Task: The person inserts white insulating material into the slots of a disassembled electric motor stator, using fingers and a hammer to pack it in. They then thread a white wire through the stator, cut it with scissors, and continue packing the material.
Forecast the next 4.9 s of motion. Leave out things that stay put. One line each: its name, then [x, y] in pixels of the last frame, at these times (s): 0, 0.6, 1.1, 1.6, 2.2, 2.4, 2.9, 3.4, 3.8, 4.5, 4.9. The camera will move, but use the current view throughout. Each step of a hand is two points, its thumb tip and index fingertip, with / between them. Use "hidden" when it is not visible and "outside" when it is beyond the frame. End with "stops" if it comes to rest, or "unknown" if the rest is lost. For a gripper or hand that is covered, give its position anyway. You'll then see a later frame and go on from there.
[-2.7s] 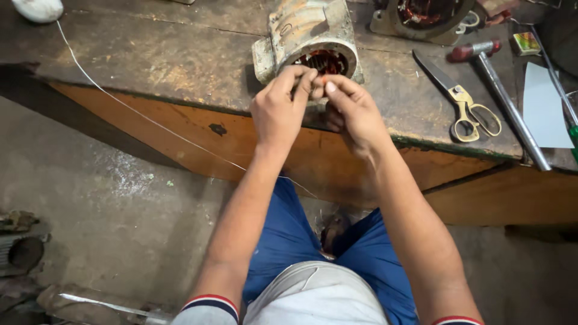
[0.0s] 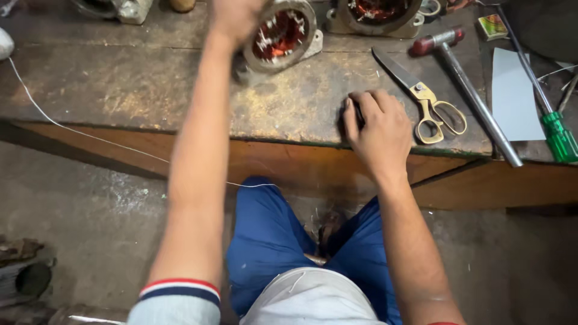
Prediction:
grey motor stator with copper windings: [278, 34] [284, 18] [300, 5] stops
white string: [104, 140] [104, 140] [104, 140] [129, 163] [52, 89] stops
left hand: [281, 11]/outside [274, 9]/[260, 1] [168, 149]/[127, 166] [216, 188]/[223, 185] [226, 258]/[220, 249] [239, 262]/[221, 246] [243, 258]/[234, 252] [248, 211]/[240, 209] [235, 195]/[232, 194] [154, 166]/[158, 167] outside
right hand: [348, 106]/[353, 102] [346, 108]/[350, 104] [344, 108]/[350, 108] [345, 108]/[349, 108] [345, 111]/[349, 110] [346, 111]/[352, 110] [345, 105]/[351, 102] [362, 84]/[363, 60] [371, 92]/[370, 78] [389, 98]/[382, 91] outside

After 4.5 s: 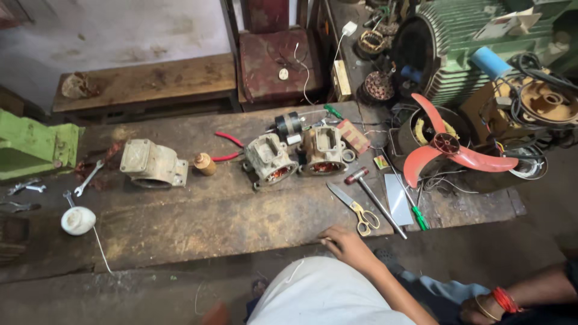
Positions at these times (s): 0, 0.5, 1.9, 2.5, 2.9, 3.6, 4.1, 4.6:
brown leather wallet: hidden [337, 193] [335, 201] [338, 205] [335, 205] [331, 193] [334, 220] [328, 221]
left hand: [215, 286]/[211, 283] [321, 221]/[324, 212] [333, 206]/[327, 192] [327, 201]/[326, 188] [324, 199]/[326, 186] [325, 198]/[308, 185] [253, 290]/[255, 290] [265, 278]/[267, 279]
right hand: [323, 241]/[320, 234] [351, 186]/[333, 176] [342, 211]/[343, 199] [345, 207]/[352, 193] [345, 200]/[347, 195] [349, 207]/[353, 186] [339, 221]/[339, 204] [334, 221]/[334, 205]

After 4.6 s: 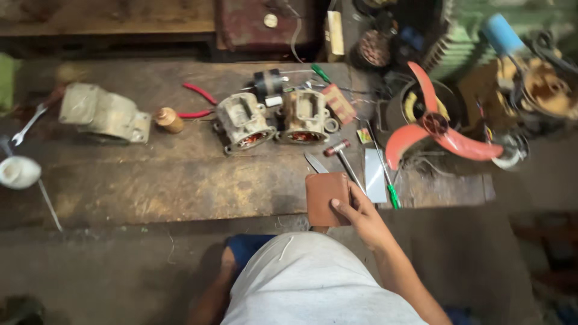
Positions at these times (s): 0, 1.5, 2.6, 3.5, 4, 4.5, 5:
brown leather wallet: [327, 200] [269, 269] [268, 276] hidden hidden hidden hidden
folded white paper: hidden [252, 188] [143, 284] hidden hidden hidden hidden
left hand: [246, 244]/[249, 245] [255, 250]/[254, 236] [281, 279]/[272, 257] [259, 273]/[267, 268] [263, 293]/[269, 268] [274, 293]/[276, 279] [228, 257]/[230, 253]
right hand: [335, 202]/[334, 182] [257, 176]/[243, 177] [135, 283]/[125, 274] [340, 236]/[330, 224] [353, 231]/[345, 221] [358, 225]/[351, 213] [314, 224]/[313, 213]

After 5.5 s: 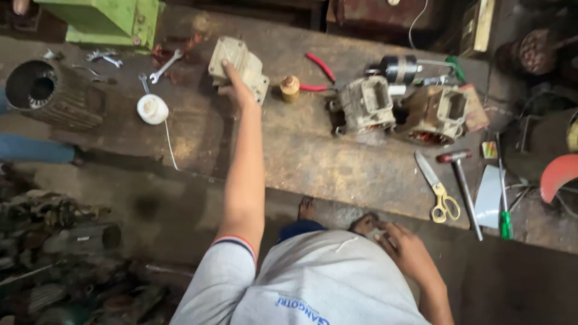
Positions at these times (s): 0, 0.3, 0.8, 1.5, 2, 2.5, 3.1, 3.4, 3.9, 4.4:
grey motor stator with copper windings: [365, 106] [365, 106] [365, 106] [365, 106] [365, 106] [365, 106] [365, 106] [365, 106] [365, 106] [379, 98]
grey motor stator with empty slots: [238, 70] [254, 111] [268, 135] [311, 163] [348, 176] [337, 189] [325, 175] [342, 172] [350, 170] [345, 167]
left hand: [228, 62]/[224, 82] [220, 94]/[232, 89] [230, 105]/[259, 107] [292, 153]/[283, 151] [348, 197]/[349, 158] [358, 179]/[360, 154] [347, 131]/[337, 132] [357, 132]/[354, 122] [381, 142]/[378, 111] [382, 124]/[404, 76]
right hand: [377, 238]/[377, 225] [372, 236]/[373, 224] [374, 231]/[374, 219] [367, 220]/[371, 198] [340, 213]/[375, 170] [349, 200]/[360, 169] [355, 164]/[331, 167] [360, 165]/[360, 144] [373, 183]/[376, 166] [413, 234]/[411, 223]

